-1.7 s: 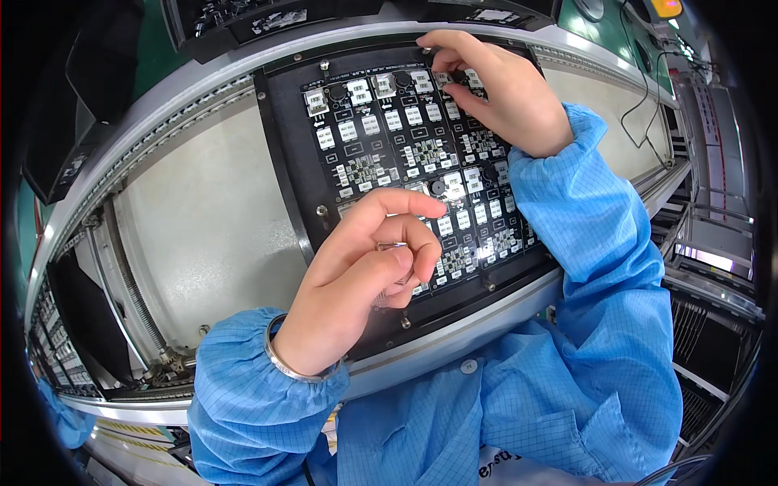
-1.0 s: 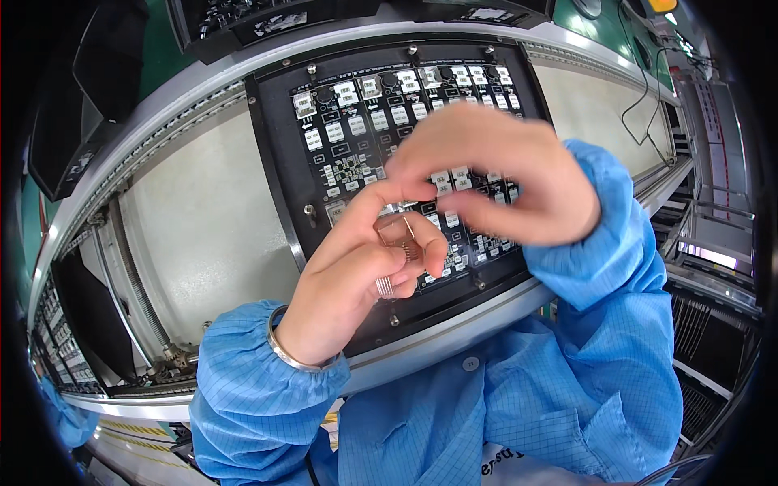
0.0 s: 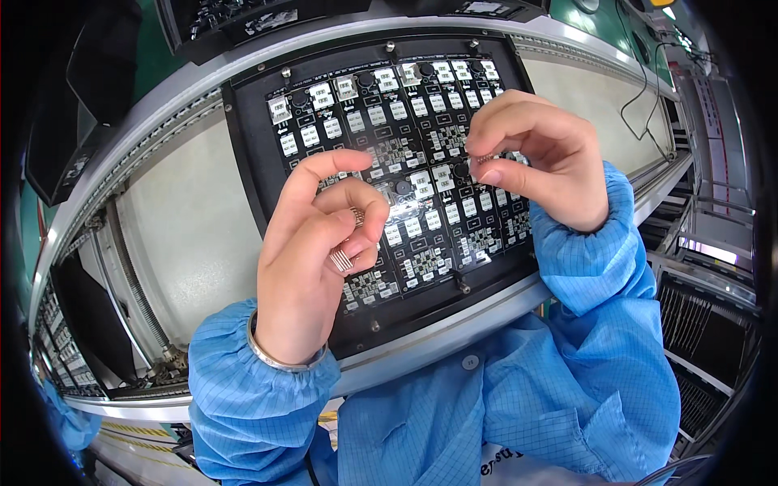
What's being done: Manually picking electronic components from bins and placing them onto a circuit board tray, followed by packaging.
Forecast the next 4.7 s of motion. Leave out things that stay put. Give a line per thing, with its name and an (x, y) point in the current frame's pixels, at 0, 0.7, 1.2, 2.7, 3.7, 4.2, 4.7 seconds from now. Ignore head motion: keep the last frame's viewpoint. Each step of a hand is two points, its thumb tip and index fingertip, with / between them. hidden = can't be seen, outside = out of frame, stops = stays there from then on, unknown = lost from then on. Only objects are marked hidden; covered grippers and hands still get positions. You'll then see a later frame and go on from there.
small metal pin connector: (481, 163) (434, 183) (426, 180) hidden hidden hidden hidden
small metal pin connector: (357, 216) (359, 212) (366, 211) (490, 92) (441, 75) (437, 75) (449, 77)
small metal pin connector: (342, 260) (341, 254) (347, 253) (421, 271) (426, 265) (418, 250) (423, 222)
left hand: (343, 224)/(366, 160) (342, 216)/(368, 160) (350, 216)/(376, 156) (447, 219)/(467, 188) (457, 214)/(472, 184) (442, 204)/(461, 173) (394, 154)/(443, 133)
right hand: (478, 175)/(479, 150) (448, 188)/(417, 172) (439, 189)/(401, 160) (523, 95)/(502, 88) (455, 79)/(435, 56) (454, 84)/(427, 54) (491, 164)/(471, 129)

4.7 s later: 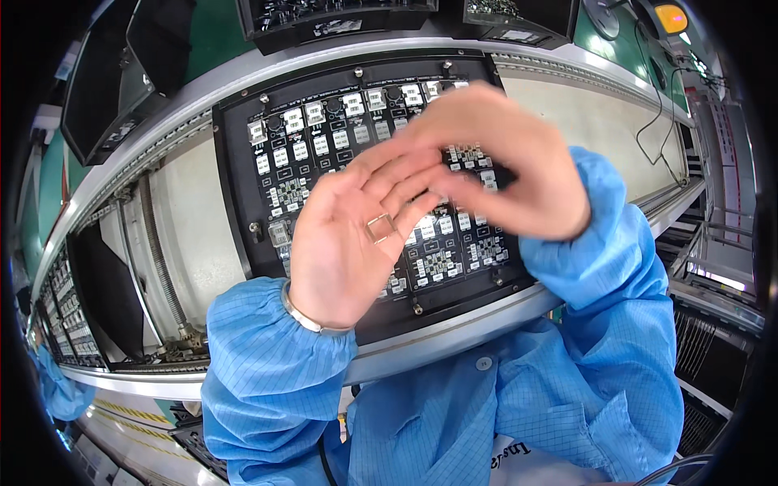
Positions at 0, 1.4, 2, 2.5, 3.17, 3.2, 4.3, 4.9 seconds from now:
black tray loaded with circuit boards: (362, 194) (362, 194) (362, 194) (362, 194) (376, 161) (364, 167) (351, 197) (351, 197)
empty black slotted tray: hidden hidden hidden hidden (255, 422) (260, 437) outside hidden
small metal pin connector: (381, 227) (470, 183) (465, 186) (474, 179) hidden hidden hidden hidden
left hand: (351, 164)/(406, 144) (228, 199)/(226, 164) (220, 204)/(223, 167) (106, 349)/(76, 301) (217, 440)/(212, 448) (220, 446)/(216, 453) outside unknown
right hand: (442, 173)/(415, 140) (477, 190)/(458, 165) (477, 199)/(454, 169) (485, 189)/(469, 153) (510, 146)/(501, 133) (508, 147)/(497, 133) (582, 146)/(564, 112) (706, 250)/(702, 219)

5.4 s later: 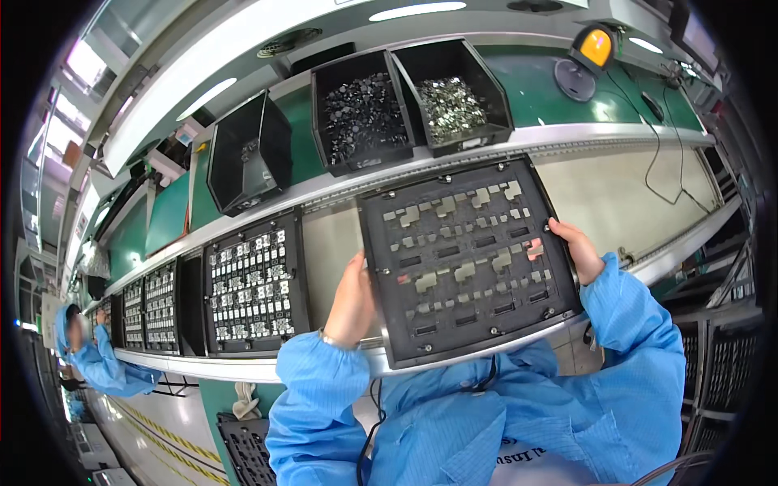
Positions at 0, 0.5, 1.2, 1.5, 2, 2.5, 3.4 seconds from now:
empty black slotted tray: (468, 258) (457, 243) (326, 367) (326, 367) (326, 367) (326, 367) hidden
grey work glove: (246, 401) (246, 401) (246, 401) (246, 401) (240, 388) (245, 437) (272, 464)
left hand: (362, 255)/(386, 244) (370, 239)/(375, 225) (267, 398)/(260, 400) (257, 403)/(246, 398) (230, 386)/(230, 384) (219, 425)/(218, 417) (270, 453)/(261, 450)
right hand: (553, 218)/(537, 228) (546, 207)/(533, 218) (416, 266)/(384, 228) (401, 292)/(361, 276) (417, 268)/(398, 257) (264, 435)/(241, 429) (297, 457)/(289, 460)

